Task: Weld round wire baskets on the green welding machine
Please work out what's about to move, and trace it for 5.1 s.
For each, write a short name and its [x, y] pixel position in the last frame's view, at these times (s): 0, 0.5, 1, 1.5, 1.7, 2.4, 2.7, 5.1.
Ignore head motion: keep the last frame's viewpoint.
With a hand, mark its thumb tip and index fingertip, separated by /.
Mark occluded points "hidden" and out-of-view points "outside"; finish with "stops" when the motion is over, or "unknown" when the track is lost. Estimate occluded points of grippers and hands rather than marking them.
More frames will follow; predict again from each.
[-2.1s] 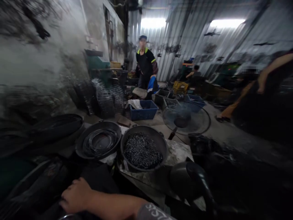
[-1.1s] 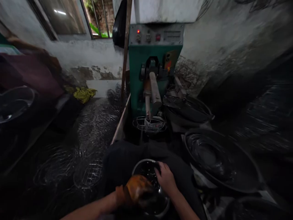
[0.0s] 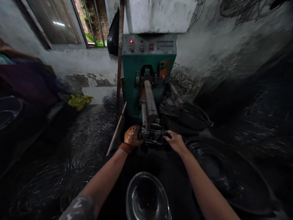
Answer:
round wire basket: [152, 134] [145, 132] [144, 134] [145, 134] [152, 132] [145, 134] [141, 134] [152, 135]
left hand: [144, 138]/[141, 127] [136, 136]/[133, 125] [136, 137]/[133, 126] [138, 137]/[133, 123] [143, 137]/[141, 123] [136, 138]/[133, 129] [136, 137]/[131, 127] [143, 136]/[139, 128]
right hand: [165, 135]/[162, 133] [156, 132]/[153, 129] [155, 131]/[152, 128] [158, 132]/[155, 128] [164, 137]/[162, 131] [156, 134]/[153, 132] [153, 130]/[150, 128] [162, 136]/[160, 132]

